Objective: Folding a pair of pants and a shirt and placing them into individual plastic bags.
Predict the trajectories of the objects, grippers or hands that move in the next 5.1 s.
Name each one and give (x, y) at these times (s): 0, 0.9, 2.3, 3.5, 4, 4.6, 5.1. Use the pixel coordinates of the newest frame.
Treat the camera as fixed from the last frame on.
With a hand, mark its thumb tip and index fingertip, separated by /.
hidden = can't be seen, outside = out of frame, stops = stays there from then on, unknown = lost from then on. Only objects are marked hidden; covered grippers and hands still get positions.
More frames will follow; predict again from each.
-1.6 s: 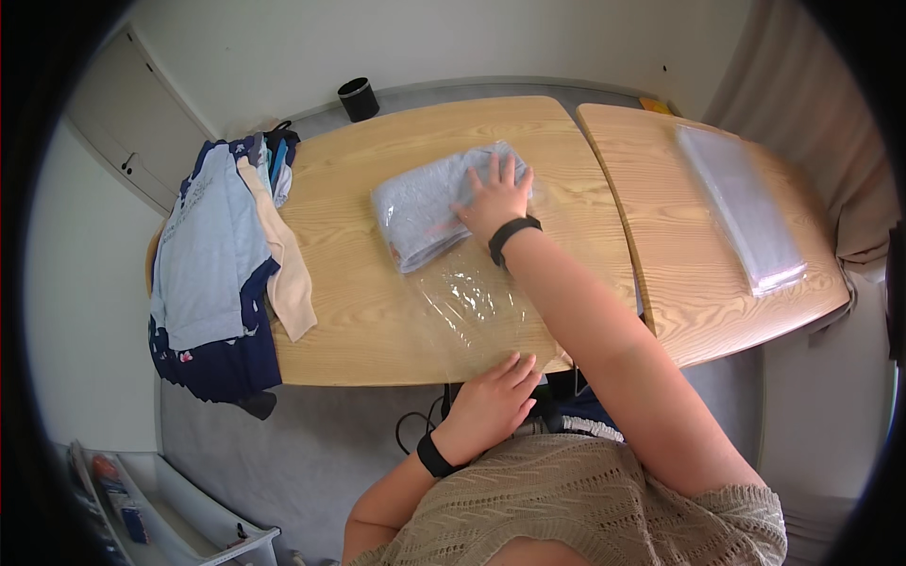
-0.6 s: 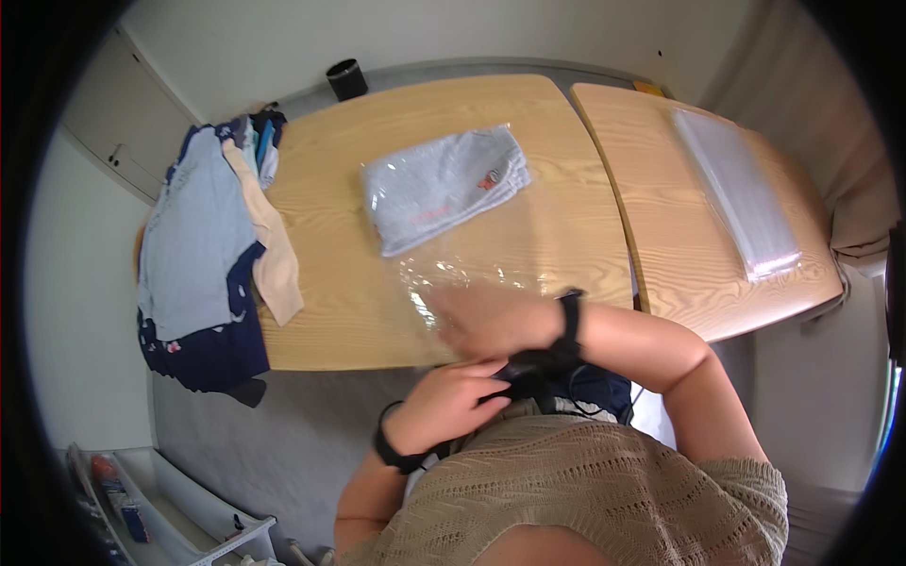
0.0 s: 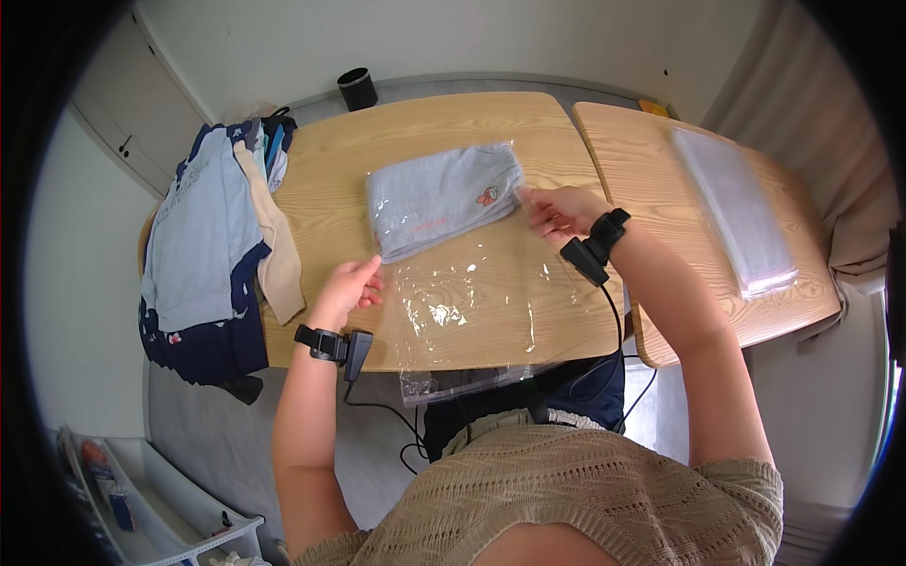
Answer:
folded grey pants: (443, 197) (504, 243) (507, 243) (531, 310) (536, 308) (538, 307) (548, 311)
clear plastic bag: (456, 262) (515, 299) (513, 312) (528, 287) (536, 294) (538, 295) (545, 298)
left hand: (376, 257)/(378, 276) (406, 315)/(409, 308) (420, 313)/(435, 312) (426, 303)/(433, 348) (440, 304)/(442, 348) (433, 333)/(440, 346) (448, 332)/(453, 347)
right hand: (523, 192)/(533, 215) (629, 272)/(628, 263) (624, 303)/(605, 261) (642, 305)/(629, 336) (649, 276)/(639, 289) (661, 284)/(646, 296) (660, 301)/(652, 323)

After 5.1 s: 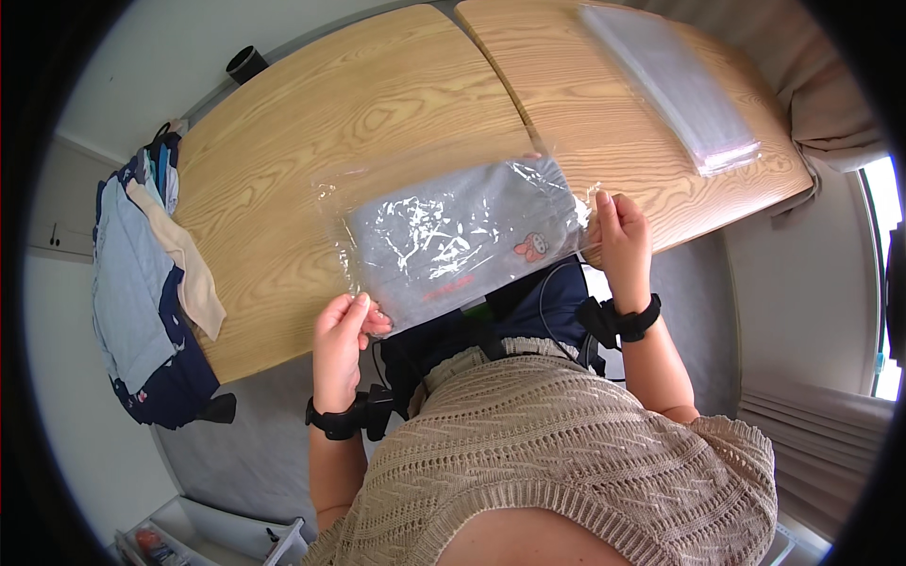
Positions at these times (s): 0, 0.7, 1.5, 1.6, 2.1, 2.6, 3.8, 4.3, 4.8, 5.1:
folded grey pants: (462, 238) (439, 245) (450, 224) (449, 222) (446, 225) (433, 221) (454, 218) (454, 219) (448, 222) (447, 220)
clear plastic bag: (456, 224) (434, 227) (446, 211) (446, 209) (439, 208) (431, 204) (447, 198) (444, 203) (435, 200) (435, 201)
left hand: (360, 294)/(371, 308) (340, 300)/(345, 300) (447, 299)/(440, 221) (448, 300)/(440, 222) (445, 297)/(439, 221) (434, 291)/(423, 218) (443, 279)/(448, 212) (445, 281)/(453, 214) (388, 263)/(399, 239) (392, 323)/(391, 280)
right hand: (597, 196)/(594, 223) (433, 265)/(430, 206) (463, 236)/(460, 184) (463, 238)/(460, 187) (460, 240)/(454, 191) (433, 252)/(436, 197) (482, 230)/(478, 190) (482, 231)/(480, 187) (525, 240)/(513, 225) (549, 219)/(535, 196)

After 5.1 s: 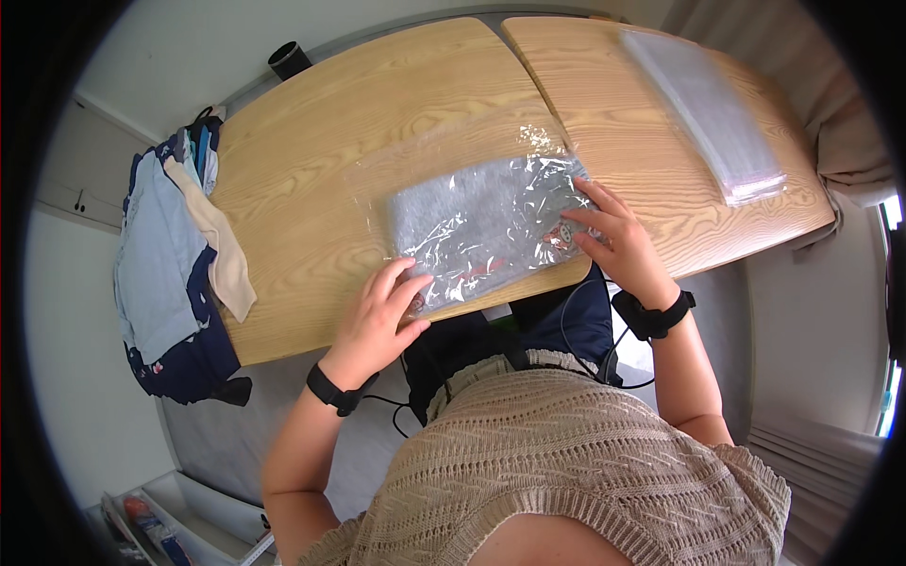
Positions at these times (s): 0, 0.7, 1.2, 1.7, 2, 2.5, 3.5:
folded grey pants: (486, 229) (439, 252) (432, 259) (463, 246) (465, 262) (457, 208) (469, 221)
clear plastic bag: (476, 209) (440, 232) (430, 237) (461, 226) (463, 246) (459, 223) (477, 241)
left hand: (423, 323)/(427, 281) (308, 224)/(319, 218) (291, 270)/(301, 256) (331, 297)/(315, 251) (382, 298)/(377, 274) (357, 253)/(359, 248) (381, 279)/(374, 274)
right hand: (582, 237)/(571, 214) (564, 252)/(558, 168) (547, 263)/(542, 184) (568, 243)/(571, 173) (563, 253)/(557, 197) (571, 200)/(556, 196) (571, 229)/(565, 235)

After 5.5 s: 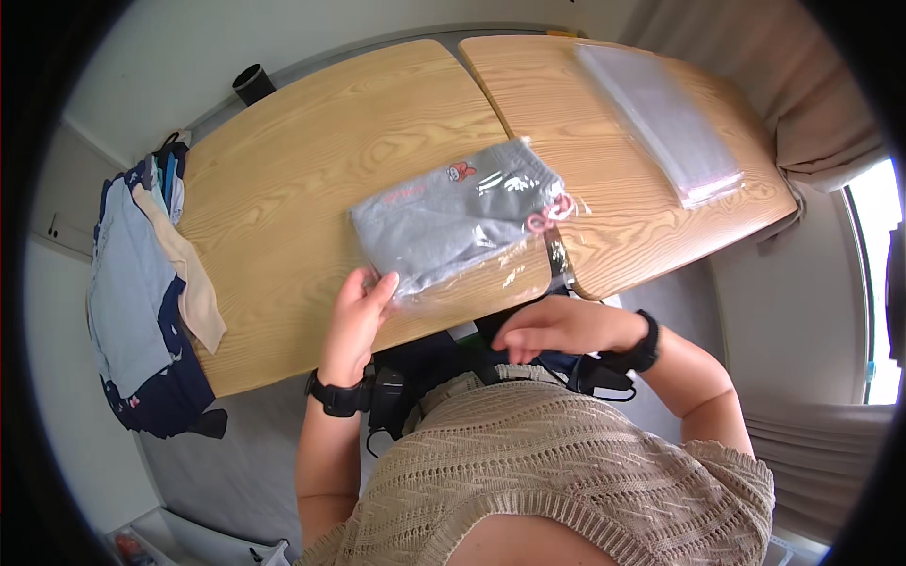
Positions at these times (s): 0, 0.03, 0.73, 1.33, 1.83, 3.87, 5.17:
folded grey pants: (456, 215) (454, 212) (432, 220) (521, 45) (522, 53) stops
clear plastic bag: (462, 235) (460, 232) (441, 232) (525, 54) (521, 70) (527, 65) (527, 65)
left hand: (389, 275)/(386, 277) (394, 269)/(391, 270) (413, 314)/(394, 294) (413, 320)/(396, 293) (405, 323)/(387, 294) (400, 327)/(383, 295) (166, 268)/(158, 272)
right hand: (515, 324)/(506, 331) (500, 338)/(492, 342) (479, 223)/(476, 213) (544, 51)/(542, 49) (586, 89)/(593, 77) (535, 136)/(524, 125) (626, 234)/(610, 233)

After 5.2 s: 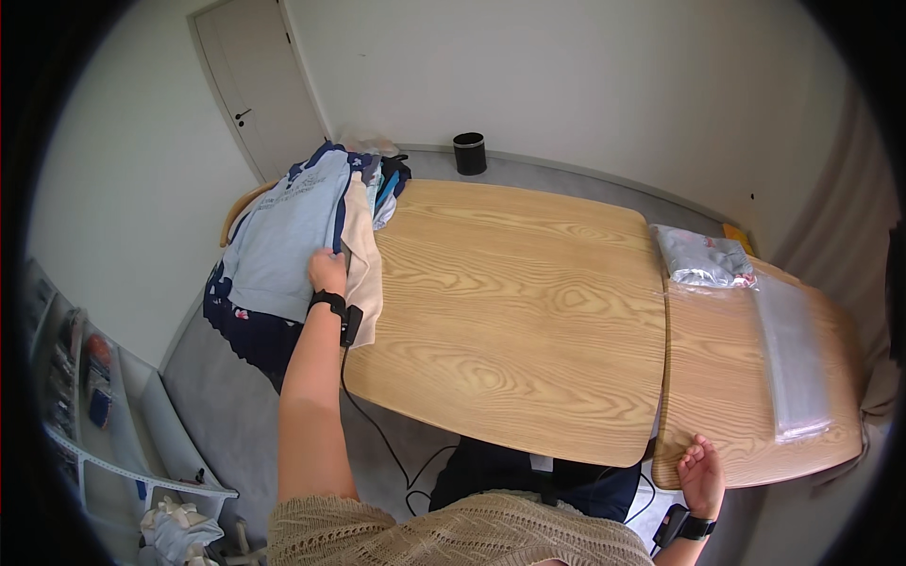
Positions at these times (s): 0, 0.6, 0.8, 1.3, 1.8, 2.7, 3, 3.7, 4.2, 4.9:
grey and navy bear sweatshirt: (287, 238) (311, 242) (366, 290) (491, 357) (561, 381) (582, 410) (586, 425) (554, 305) (548, 323) (548, 326)
left hand: (341, 254)/(331, 250) (530, 140)/(534, 152) (676, 164)/(679, 187) (208, 175)/(263, 62) (374, 151)/(363, 126) (507, 463)/(488, 443) (392, 426)/(388, 417) (407, 169)/(425, 148) (482, 455)/(501, 406) (453, 408)/(462, 393)
right hand: (711, 442)/(700, 437) (699, 445)/(695, 434) (680, 441)/(681, 422) (594, 392)/(609, 356) (711, 392)/(700, 375) (714, 384)/(704, 381) (757, 394)/(747, 381) (747, 212)/(732, 204) (630, 389)/(624, 371) (554, 461)/(545, 444)

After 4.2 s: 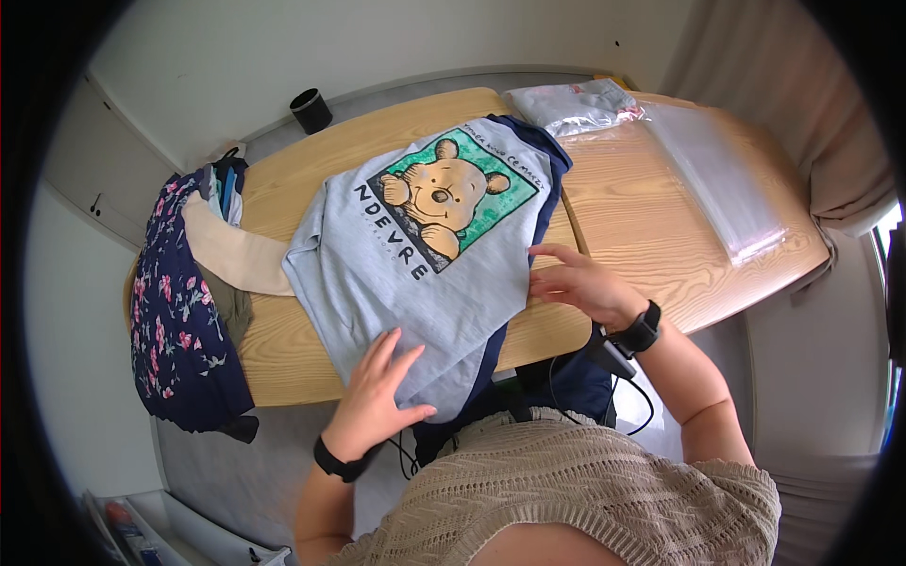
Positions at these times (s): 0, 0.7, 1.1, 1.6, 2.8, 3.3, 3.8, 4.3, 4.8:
grey and navy bear sweatshirt: (425, 241) (430, 243) (433, 249) (444, 256) (440, 256) (444, 294) (456, 243) (431, 234) (440, 238)
left hand: (425, 406)/(416, 349) (377, 371)/(378, 352) (355, 368)/(370, 347) (348, 386)/(367, 365) (304, 267)/(313, 251) (340, 356)/(357, 355) (328, 350)/(335, 345) (250, 236)/(244, 218) (348, 356)/(342, 322)
right hand: (544, 271)/(531, 254) (501, 378)/(482, 366) (630, 273)/(624, 261) (710, 234)/(700, 226) (529, 180)/(525, 178) (409, 239)/(424, 226) (480, 80)/(484, 86) (466, 109)/(454, 101) (581, 234)/(586, 226)

